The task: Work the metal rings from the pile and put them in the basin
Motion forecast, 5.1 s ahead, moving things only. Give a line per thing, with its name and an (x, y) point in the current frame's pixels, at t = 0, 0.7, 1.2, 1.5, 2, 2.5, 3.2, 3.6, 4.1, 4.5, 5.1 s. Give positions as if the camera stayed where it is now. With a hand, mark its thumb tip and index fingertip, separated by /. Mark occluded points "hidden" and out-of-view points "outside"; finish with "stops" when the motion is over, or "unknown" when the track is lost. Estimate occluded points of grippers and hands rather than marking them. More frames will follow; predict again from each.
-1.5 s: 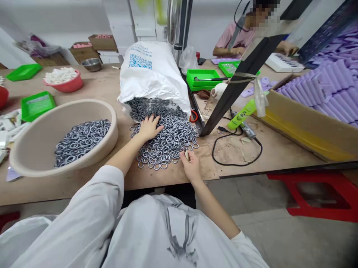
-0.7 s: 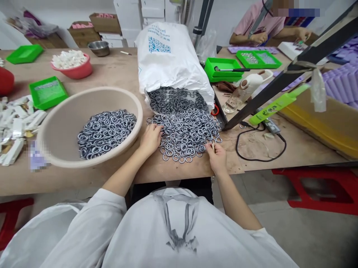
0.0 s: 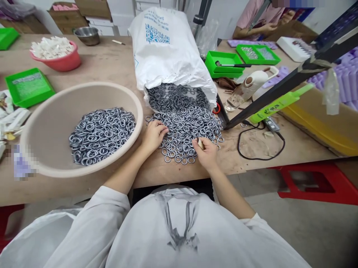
small knife with cream handle: (200, 144) (187, 140) (181, 150) (193, 144) (195, 146) (184, 153) (181, 158) (188, 146) (167, 149) (175, 148) (176, 151)
metal ring: (166, 132) (175, 146) (176, 150) (145, 137) hidden hidden hidden hidden hidden hidden hidden
handful of metal rings: hidden hidden hidden hidden hidden (178, 153) (174, 156) (179, 170) (147, 157) (164, 160) (163, 158)
left hand: (168, 130)/(169, 131) (180, 144)/(177, 151) (180, 147)/(176, 157) (141, 137)/(147, 137) (166, 147)/(168, 145) (182, 152)/(179, 160) (178, 150)/(174, 158) (181, 163)/(176, 175) (150, 152)/(150, 152) (167, 151)/(169, 159) (166, 151)/(165, 160)
right hand: (193, 141)/(192, 144) (179, 141)/(177, 144) (179, 149)/(182, 157) (194, 138)/(193, 149) (194, 143)/(194, 152) (176, 158)/(175, 154) (176, 162)/(179, 164) (185, 145)/(187, 153) (165, 152)/(166, 147) (167, 150)/(169, 150) (170, 154)/(171, 155)

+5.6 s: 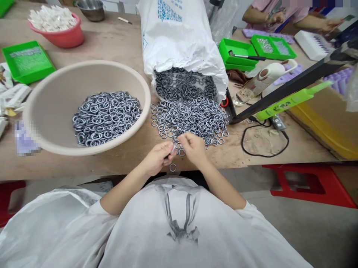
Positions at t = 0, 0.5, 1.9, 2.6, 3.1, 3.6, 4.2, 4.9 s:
small knife with cream handle: (180, 138) (176, 161) (188, 146) (180, 149) (195, 140) (201, 154) (189, 146) (184, 152)
handful of metal rings: (171, 150) (151, 145) (172, 147) (173, 149) (171, 148) (170, 152) (179, 155) (176, 155)
metal ring: (173, 167) (175, 164) (179, 146) hidden hidden hidden hidden hidden
left hand: (177, 144)/(172, 154) (155, 140)/(156, 136) (179, 143)/(175, 147) (178, 138)/(174, 148) (177, 140)/(172, 151) (177, 146)/(177, 146) (186, 144)/(183, 152) (184, 143)/(179, 151)
right hand: (180, 137)/(183, 146) (174, 161)/(173, 158) (180, 145)/(180, 150) (176, 151)/(179, 153) (190, 142)/(192, 146) (191, 155)/(194, 156) (180, 149)/(181, 144) (180, 153)/(181, 160)

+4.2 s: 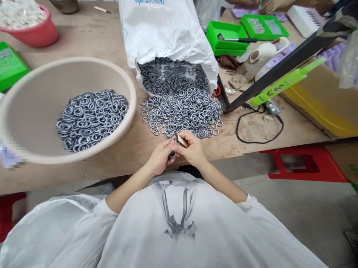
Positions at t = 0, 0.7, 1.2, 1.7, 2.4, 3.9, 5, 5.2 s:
small knife with cream handle: (181, 141) (177, 148) (175, 143) (171, 132) (174, 141) (178, 131) (174, 127) (175, 134)
handful of metal rings: (172, 152) (169, 152) (166, 156) (157, 152) (165, 151) (167, 148) (161, 146) (164, 149)
left hand: (177, 140)/(176, 148) (175, 139)/(172, 148) (174, 145)/(170, 154) (164, 144)/(165, 143) (171, 139)/(169, 146) (174, 134)/(171, 146) (165, 131)/(165, 134) (169, 132)/(168, 135)
right hand: (172, 145)/(173, 140) (172, 149)/(175, 156) (168, 146)/(171, 142) (169, 133)/(171, 133) (165, 143)/(167, 138) (169, 130)/(172, 133) (166, 126)/(166, 128) (168, 131)/(168, 137)

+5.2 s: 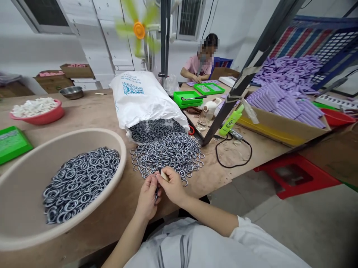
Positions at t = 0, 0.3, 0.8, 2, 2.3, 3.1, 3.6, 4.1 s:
small knife with cream handle: (164, 176) (161, 180) (168, 181) (165, 225) (173, 215) (170, 172) (166, 176) (166, 178)
handful of metal rings: (156, 194) (152, 191) (158, 203) (151, 224) (152, 209) (162, 188) (156, 186) (158, 187)
left hand: (157, 176)/(159, 177) (155, 175)/(155, 181) (161, 183)/(160, 191) (148, 207)/(150, 216) (150, 190)/(152, 199) (167, 174)/(165, 184) (159, 172)/(157, 181) (161, 171)/(159, 180)
right hand: (157, 175)/(158, 180) (153, 184)/(154, 179) (157, 185)/(161, 186) (158, 232)/(164, 225) (165, 220)/(169, 210) (164, 170)/(164, 178) (159, 179)/(169, 182) (158, 183)/(171, 186)

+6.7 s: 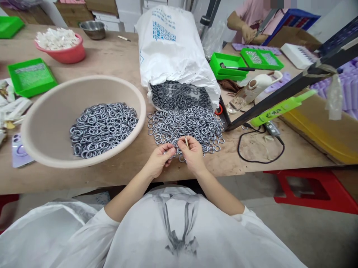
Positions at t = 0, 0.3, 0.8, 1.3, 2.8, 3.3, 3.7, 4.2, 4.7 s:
small knife with cream handle: (186, 142) (185, 144) (183, 145) (186, 143) (183, 147) (186, 144) (178, 155) (184, 145) (183, 148)
left hand: (178, 149)/(175, 150) (179, 150)/(176, 151) (177, 148)/(172, 151) (171, 145)/(170, 148) (177, 154)/(177, 157) (176, 151)/(174, 155) (174, 149)/(171, 153) (175, 152)/(173, 156) (175, 147)/(169, 156)
right hand: (178, 142)/(178, 141) (178, 141)/(173, 141) (174, 147)/(175, 149) (179, 143)/(179, 147) (176, 148)/(174, 150) (179, 143)/(180, 149) (174, 156)/(179, 162) (182, 144)/(180, 148) (173, 151)/(174, 145)

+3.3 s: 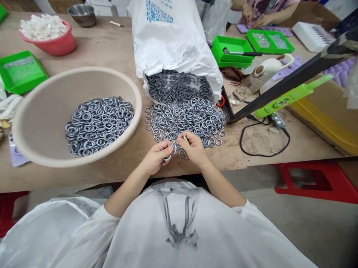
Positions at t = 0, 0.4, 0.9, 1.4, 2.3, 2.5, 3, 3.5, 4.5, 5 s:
small knife with cream handle: (186, 139) (177, 151) (183, 140) (183, 144) (184, 143) (185, 141) (175, 150) (178, 151) (204, 135) (193, 119)
left hand: (175, 147)/(173, 150) (173, 145)/(170, 149) (173, 148)/(172, 152) (173, 143)/(168, 152) (178, 148)/(174, 153) (177, 145)/(175, 154) (172, 143)/(169, 154) (175, 144)/(169, 153) (111, 119)/(98, 109) (145, 131)/(146, 128)
right hand: (178, 139)/(179, 145) (173, 152)/(178, 158) (181, 140)/(179, 143) (172, 147)/(173, 140) (175, 142)/(176, 150) (176, 141)/(178, 142) (172, 152)/(176, 155) (172, 153)/(179, 158) (197, 133)/(201, 139) (188, 121)/(187, 123)

